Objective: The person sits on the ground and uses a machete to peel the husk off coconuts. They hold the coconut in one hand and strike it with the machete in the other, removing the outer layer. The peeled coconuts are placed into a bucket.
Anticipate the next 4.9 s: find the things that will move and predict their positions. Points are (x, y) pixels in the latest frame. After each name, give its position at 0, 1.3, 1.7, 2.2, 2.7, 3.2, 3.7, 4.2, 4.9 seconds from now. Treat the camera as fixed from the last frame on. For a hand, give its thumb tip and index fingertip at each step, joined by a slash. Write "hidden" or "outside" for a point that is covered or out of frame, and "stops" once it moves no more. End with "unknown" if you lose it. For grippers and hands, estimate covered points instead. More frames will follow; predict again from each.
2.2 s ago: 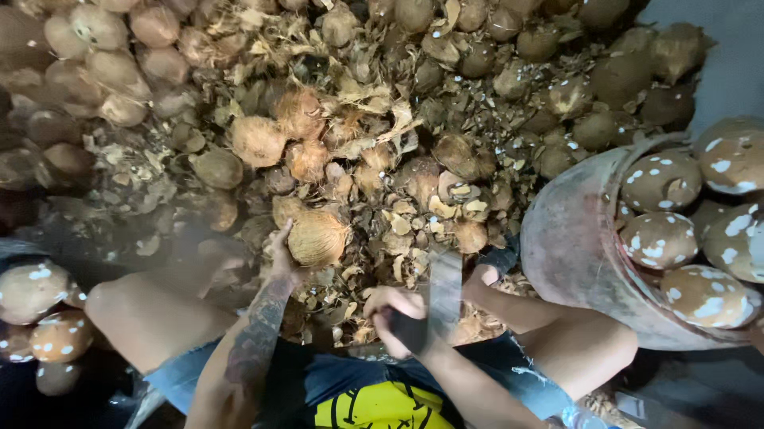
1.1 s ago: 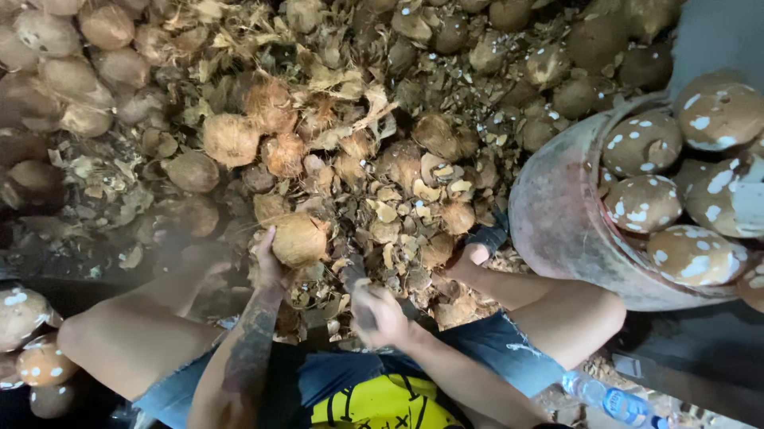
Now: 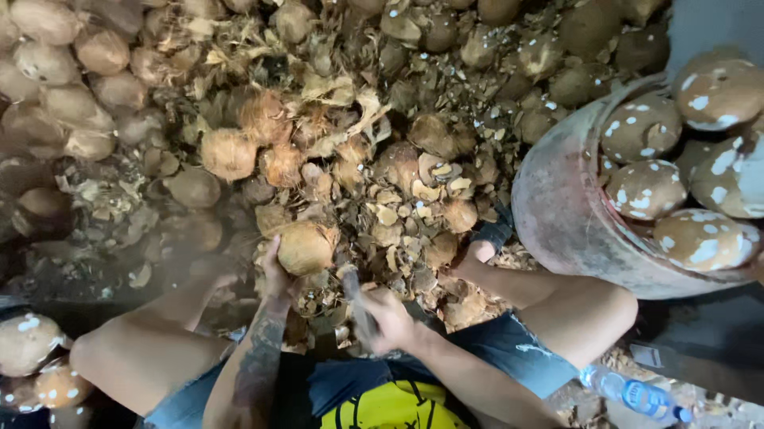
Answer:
curved machete: (355, 296) (442, 322) (368, 249) (363, 277) (364, 283) (356, 273) (426, 284) (348, 271) (362, 276)
left hand: (277, 240)/(297, 234) (274, 244)/(298, 237) (260, 238)/(291, 226) (262, 246)/(283, 237) (259, 240)/(283, 226) (285, 245)/(301, 236) (294, 247)/(304, 239) (286, 241)/(309, 235) (270, 244)/(292, 235)
right hand: (361, 335)/(362, 332) (368, 322)/(368, 327) (373, 317)/(378, 330) (368, 326)/(378, 339) (367, 318)/(375, 319) (366, 326)/(370, 328) (382, 323)/(382, 324) (367, 332)/(371, 337) (376, 331)/(387, 339)

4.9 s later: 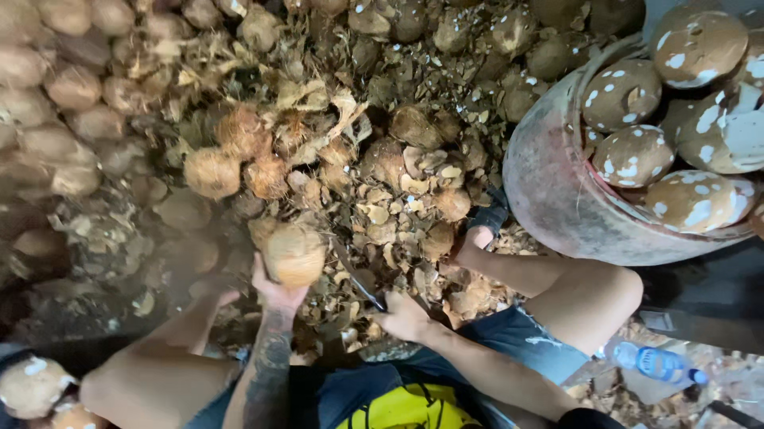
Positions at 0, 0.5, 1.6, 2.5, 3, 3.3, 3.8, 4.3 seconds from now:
curved machete: (356, 276) (344, 279) (381, 255) (373, 295) (351, 285) (371, 280) (379, 256) (367, 260)
right hand: (375, 330)/(387, 336) (373, 331)/(381, 339) (375, 313)/(383, 323) (369, 324)/(377, 327) (362, 328)/(376, 334) (371, 344)/(381, 345) (378, 316)/(377, 319) (372, 315)/(381, 318)

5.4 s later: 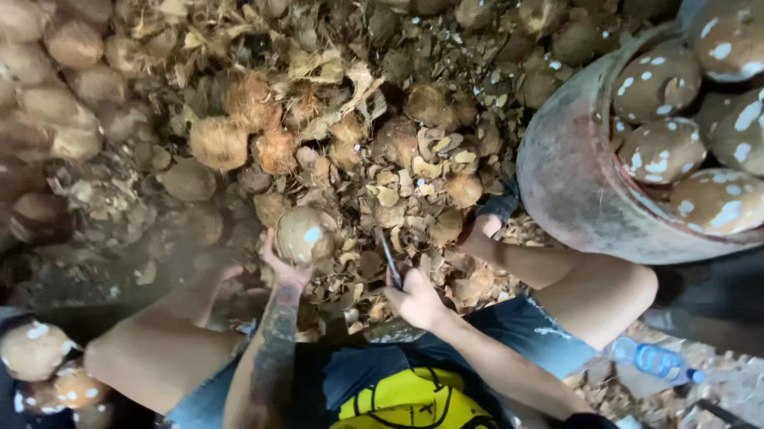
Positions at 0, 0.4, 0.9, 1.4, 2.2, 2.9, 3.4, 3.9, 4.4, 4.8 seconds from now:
brown coconut: (306, 236) (231, 230) outside outside outside outside outside outside outside outside
curved machete: (387, 250) (385, 252) outside outside outside outside outside outside outside outside
left hand: (260, 237)/(279, 229) (178, 254)/(209, 221) outside outside outside outside outside outside outside outside
right hand: (388, 297)/(395, 316) (367, 322)/(381, 324) outside outside outside outside outside outside outside outside

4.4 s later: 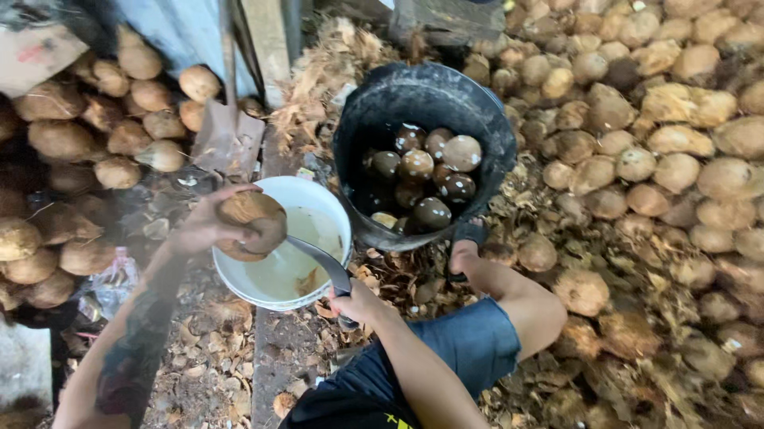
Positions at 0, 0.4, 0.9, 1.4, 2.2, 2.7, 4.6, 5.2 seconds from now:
brown coconut: (251, 225) (249, 227) (249, 223) (251, 221) (252, 219) (249, 219) (567, 390) (558, 407)
curved machete: (325, 260) (323, 260) (325, 257) (324, 257) (324, 256) (325, 257) outside outside
left hand: (264, 251)/(267, 197) (260, 251)/(262, 198) (266, 250)/(268, 194) (264, 245)/(268, 190) (262, 243)/(266, 189) (258, 245)/(265, 192) (584, 366)/(568, 386) (583, 384)/(568, 400)
right hand: (332, 312)/(331, 315) (335, 315)/(333, 320) (335, 313)/(334, 318) (335, 312)/(334, 317) (334, 310)/(333, 315) (335, 309)/(334, 314) outside outside

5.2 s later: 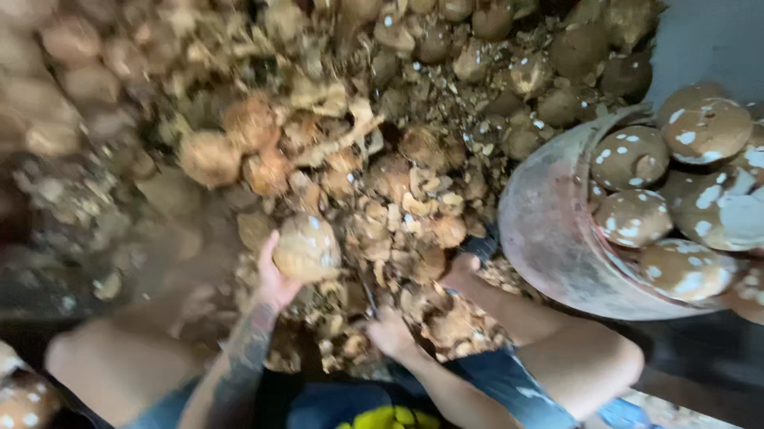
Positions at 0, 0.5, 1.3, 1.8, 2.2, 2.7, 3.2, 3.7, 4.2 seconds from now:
brown coconut: (307, 248) (298, 244) (302, 253) (298, 241) (314, 270) (313, 268) (311, 249) (312, 255) (306, 249)
curved machete: (366, 286) (359, 277) (397, 273) (387, 278) (384, 285) (385, 295) (357, 289) (434, 363) (339, 277)
left hand: (276, 232)/(304, 227) (266, 237)/(302, 235) (276, 236)/(297, 240) (269, 224)/(296, 229) (281, 243)/(299, 240) (282, 251)/(295, 240) (294, 245)/(302, 237) (294, 257)/(315, 238) (284, 241)/(300, 235)
right hand: (367, 313)/(371, 328) (375, 323)/(373, 322) (385, 317)/(389, 323) (383, 317)/(385, 320) (382, 314)/(389, 330) (372, 333)/(380, 341) (360, 328)/(364, 330) (387, 344)/(392, 378) (363, 338)/(364, 339)

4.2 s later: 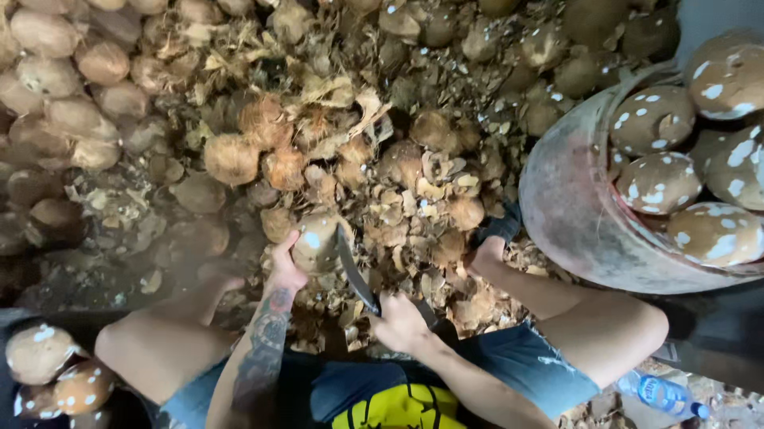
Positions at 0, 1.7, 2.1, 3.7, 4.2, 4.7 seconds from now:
brown coconut: (320, 243) (312, 247) (314, 259) (322, 256) (322, 246) (315, 256)
curved machete: (352, 268) (367, 259) (374, 288) (388, 280) (369, 257) (381, 279)
left hand: (299, 237)/(314, 231) (283, 232)/(305, 234) (288, 245)/(304, 244) (302, 248)/(324, 243) (292, 245)/(306, 234) (284, 244)/(301, 235)
right hand: (379, 325)/(380, 326) (380, 322)/(388, 317) (379, 316)/(390, 319) (405, 348)/(400, 338) (353, 322)/(361, 321) (370, 322)/(378, 324)

